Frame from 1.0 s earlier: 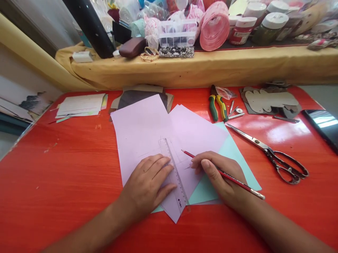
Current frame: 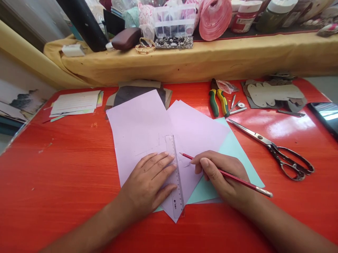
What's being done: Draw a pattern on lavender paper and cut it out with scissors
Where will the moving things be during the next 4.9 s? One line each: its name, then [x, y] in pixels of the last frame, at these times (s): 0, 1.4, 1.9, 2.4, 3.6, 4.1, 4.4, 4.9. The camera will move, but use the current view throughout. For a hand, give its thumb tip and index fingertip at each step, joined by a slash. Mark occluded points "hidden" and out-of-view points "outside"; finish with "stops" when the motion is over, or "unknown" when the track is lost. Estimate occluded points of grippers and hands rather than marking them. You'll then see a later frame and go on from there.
red and black pencil: [226, 174] [221, 173] [224, 173] [223, 173] [222, 172] [222, 173] [222, 173] [219, 173]

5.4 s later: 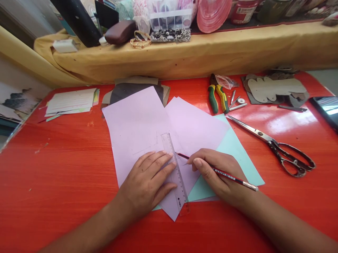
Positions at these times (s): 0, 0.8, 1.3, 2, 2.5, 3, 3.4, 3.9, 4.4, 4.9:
clear plastic ruler: [174, 170] [174, 170] [174, 170] [174, 169] [174, 169] [169, 174] [167, 177] [162, 180] [169, 180] [175, 178]
red and black pencil: [217, 171] [216, 170] [216, 171] [216, 171] [223, 173] [227, 173] [215, 170] [211, 166] stops
left hand: [174, 180]/[176, 165] [174, 180]/[176, 164] [174, 181]/[176, 165] [175, 181]/[177, 164] [175, 180]/[177, 164] [172, 177]/[172, 166] [170, 176]/[172, 167] [164, 179]/[167, 170] [161, 181]/[173, 170] [169, 179]/[175, 167]
right hand: [193, 158]/[189, 168] [193, 159]/[189, 169] [192, 158]/[190, 169] [193, 158]/[191, 170] [198, 159]/[195, 174] [203, 156]/[196, 170] [197, 163]/[186, 161] [193, 157]/[186, 161] stops

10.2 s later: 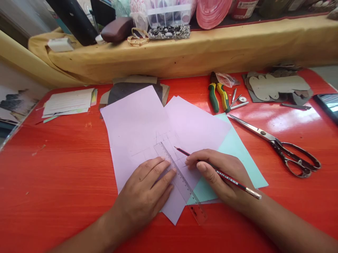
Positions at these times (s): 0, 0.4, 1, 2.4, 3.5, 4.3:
clear plastic ruler: [177, 179] [177, 179] [177, 179] [177, 180] [178, 180] [164, 191]
red and black pencil: [218, 172] [218, 173] [216, 174] [212, 177] [228, 180] [210, 171]
left hand: [169, 180]/[175, 171] [169, 181]/[176, 171] [169, 181]/[176, 171] [170, 181]/[176, 171] [170, 181]/[176, 171] [162, 182]/[165, 179]
right hand: [195, 161]/[187, 164] [196, 162]/[187, 165] [195, 164]/[185, 168] [190, 170]/[183, 173] [204, 168]/[194, 171] [193, 164]/[184, 165]

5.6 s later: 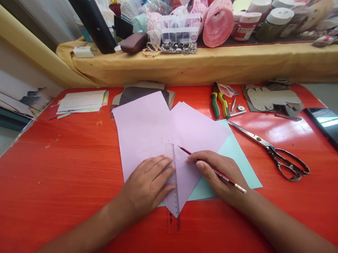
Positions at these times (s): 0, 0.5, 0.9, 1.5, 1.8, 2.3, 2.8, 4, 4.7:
red and black pencil: [212, 169] [212, 169] [212, 169] [213, 170] [215, 172] [216, 175] [217, 175] [213, 175] [212, 174]
right hand: [196, 162]/[188, 162] [196, 162]/[188, 162] [195, 162]/[187, 162] [196, 163]/[188, 163] [197, 164]/[190, 167] [198, 165]/[190, 170] [199, 166]/[190, 173] [197, 168]/[187, 171] [196, 168]/[187, 171]

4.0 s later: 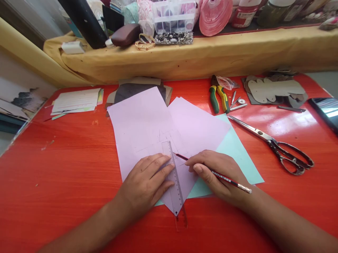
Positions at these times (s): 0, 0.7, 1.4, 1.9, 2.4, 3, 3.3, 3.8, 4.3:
red and black pencil: [212, 172] [212, 172] [211, 172] [217, 176] [221, 176] [215, 176] stops
right hand: [195, 166]/[185, 168] [194, 166]/[185, 168] [192, 165]/[186, 170] [198, 166]/[192, 177] [202, 165]/[191, 174] [197, 168]/[189, 176] stops

